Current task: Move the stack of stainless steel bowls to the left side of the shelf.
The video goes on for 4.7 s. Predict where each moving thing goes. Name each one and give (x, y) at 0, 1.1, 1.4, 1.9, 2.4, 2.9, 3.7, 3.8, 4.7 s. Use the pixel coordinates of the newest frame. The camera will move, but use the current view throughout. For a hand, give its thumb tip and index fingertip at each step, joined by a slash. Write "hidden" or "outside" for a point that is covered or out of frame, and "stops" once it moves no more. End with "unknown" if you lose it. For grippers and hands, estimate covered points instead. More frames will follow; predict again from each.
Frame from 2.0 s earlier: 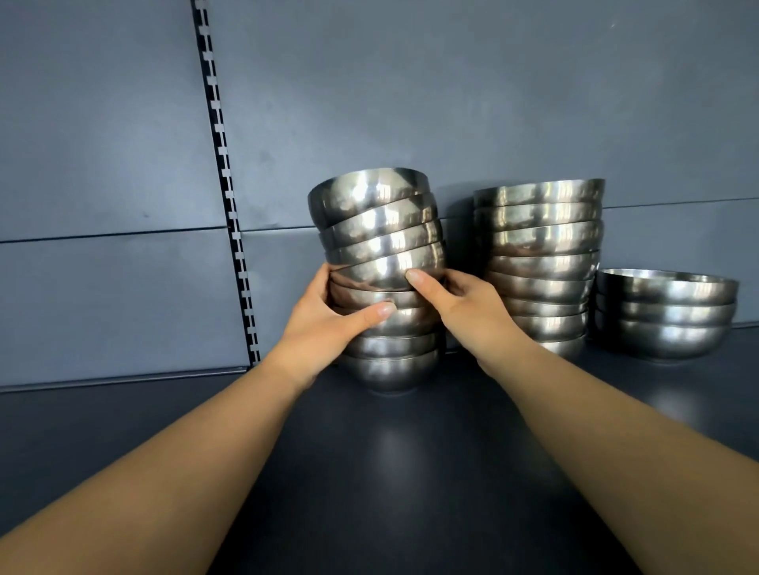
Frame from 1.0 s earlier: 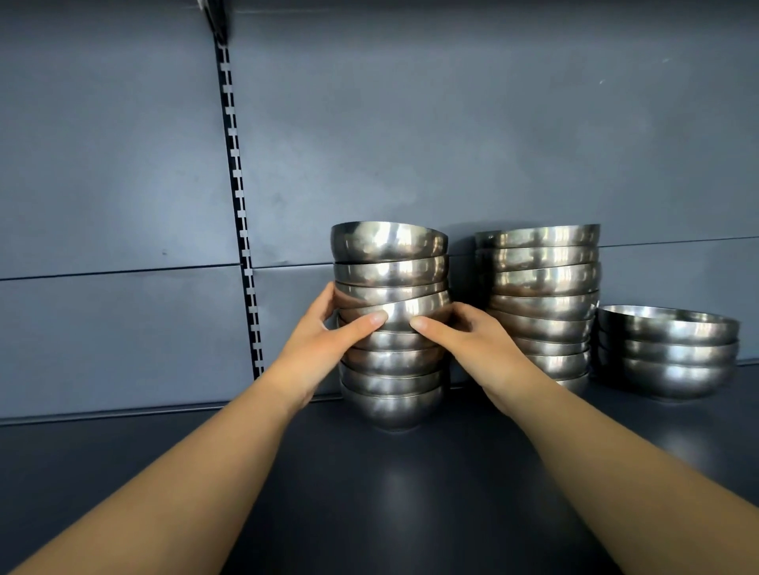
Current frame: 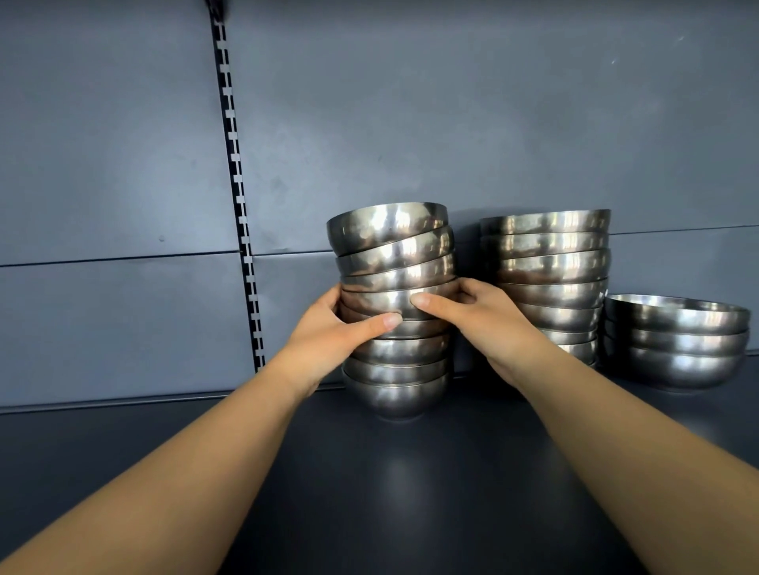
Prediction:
tall stack of rounded steel bowls: (396, 309) (396, 311) (395, 315) (394, 316) (392, 310) (398, 310) (399, 315) (399, 315) (324, 305)
left hand: (404, 321)/(384, 289) (405, 349)/(383, 299) (405, 348)/(378, 301) (408, 355)/(375, 300) (404, 351)/(365, 300) (367, 209)/(361, 216) (371, 224)/(343, 225) (370, 218)/(345, 222) (295, 302)/(296, 296)
right hand: (411, 298)/(419, 294) (407, 328)/(413, 316) (405, 330)/(413, 314) (405, 325)/(411, 316) (406, 316)/(412, 307) (412, 294)/(412, 280) (408, 291)/(443, 246) (409, 291)/(443, 244) (342, 302)/(351, 287)

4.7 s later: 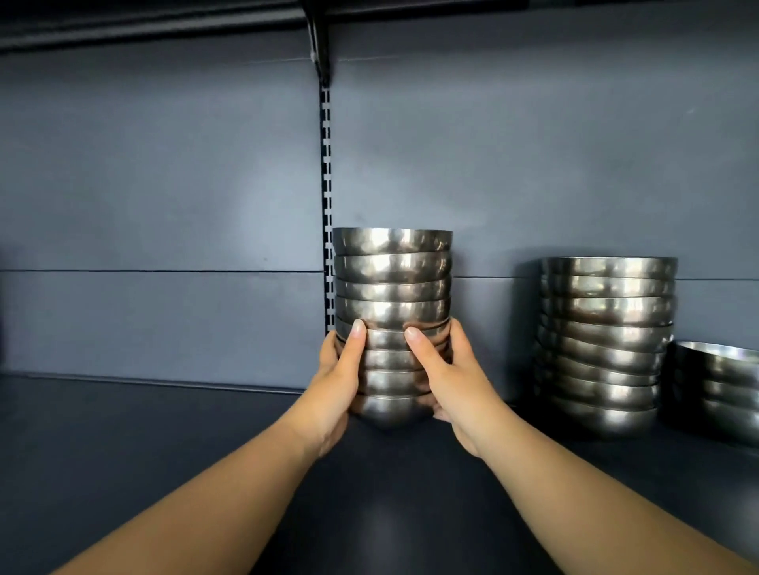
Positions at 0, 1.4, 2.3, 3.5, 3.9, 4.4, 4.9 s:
tall stack of rounded steel bowls: (393, 326) outside outside outside hidden hidden hidden
left hand: (368, 321)/(364, 314) outside outside outside outside (519, 444)/(491, 432) (578, 378)/(506, 338)
right hand: (405, 325)/(412, 311) outside outside unknown

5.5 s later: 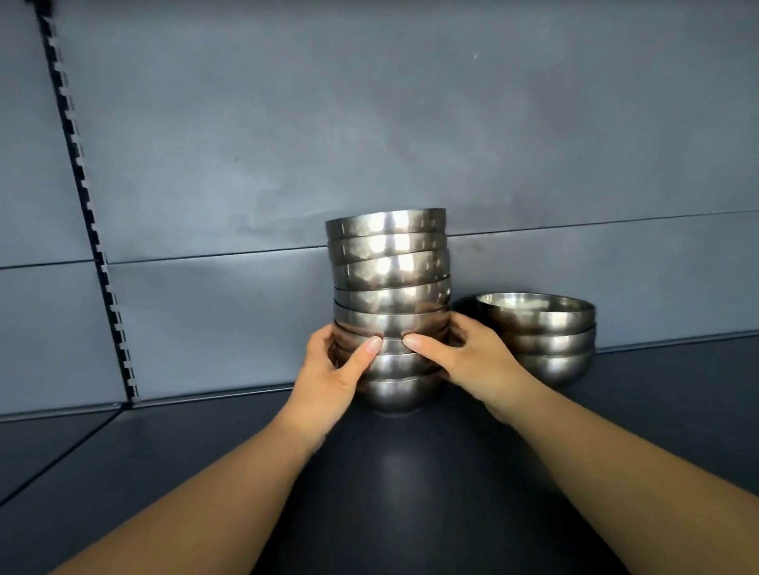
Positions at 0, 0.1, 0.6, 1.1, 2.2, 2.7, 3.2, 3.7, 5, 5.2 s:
tall stack of rounded steel bowls: (390, 309) (392, 309) (391, 313) (393, 312) (386, 315) (384, 316) (386, 320) (386, 322) (192, 317) outside
left hand: (377, 340)/(354, 323) (375, 342)/(353, 326) (376, 359)/(353, 338) (379, 323)/(379, 311) (369, 330)/(368, 307) (370, 298)/(368, 291) (368, 300)/(370, 283) (364, 276)/(366, 279) (175, 306)/(198, 289) outside
right hand: (399, 342)/(407, 326) (403, 342)/(409, 326) (414, 339)/(416, 331) (414, 320)/(411, 304) (408, 324)/(413, 311) (409, 295)/(406, 279) (409, 299)/(408, 285) (412, 264)/(412, 254) (247, 286)/(258, 287) outside/(0, 319)

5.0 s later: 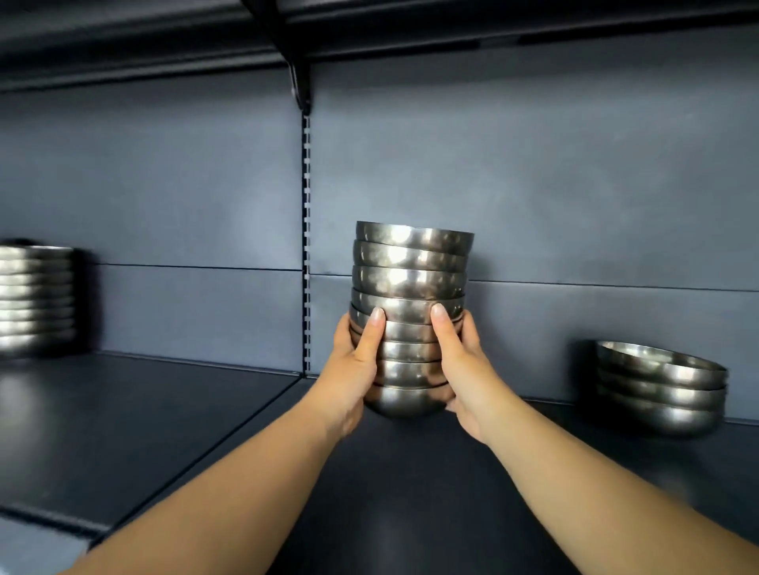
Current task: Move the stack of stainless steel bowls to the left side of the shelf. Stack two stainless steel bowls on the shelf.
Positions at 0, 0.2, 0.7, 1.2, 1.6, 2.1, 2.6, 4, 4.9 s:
tall stack of rounded steel bowls: (408, 318) (274, 324) (27, 345) (67, 318) (85, 307) (103, 310) (98, 308) stops
left hand: (386, 309)/(384, 300) (229, 314)/(245, 307) outside/(6, 336) (11, 307)/(49, 307) (19, 294)/(75, 305) (55, 303)/(70, 315) (49, 297)/(66, 301) outside (558, 446)/(533, 431)
right hand: (431, 303)/(424, 304) (277, 307)/(292, 302) outside/(37, 324) (52, 302)/(91, 304) (77, 291)/(100, 297) (98, 297)/(111, 310) (97, 303)/(103, 313) unknown

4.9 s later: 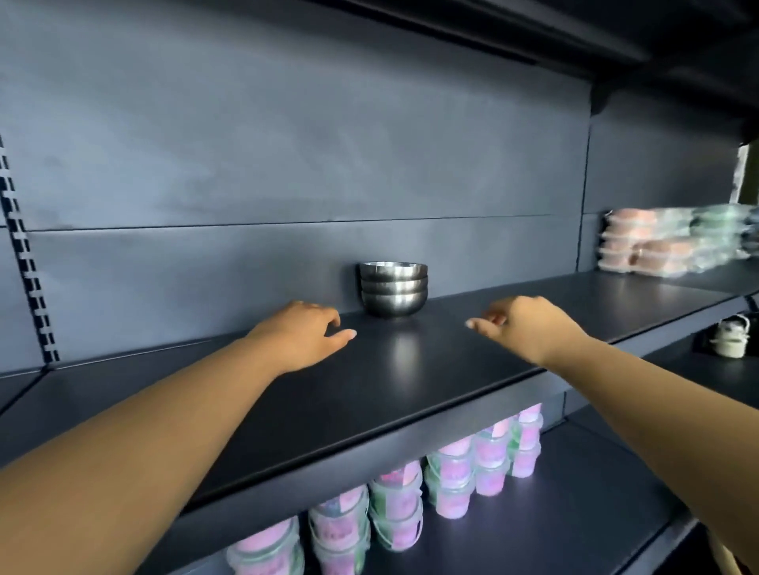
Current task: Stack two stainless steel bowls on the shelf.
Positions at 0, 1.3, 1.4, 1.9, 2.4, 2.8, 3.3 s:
short stack of three steel bowls: (394, 288) (285, 288) (189, 324) outside outside outside outside
left hand: (352, 328)/(335, 327) (239, 231)/(248, 264) (107, 245)/(144, 287) unknown
right hand: (463, 315)/(483, 321) (305, 254)/(299, 263) (197, 276)/(204, 285) unknown

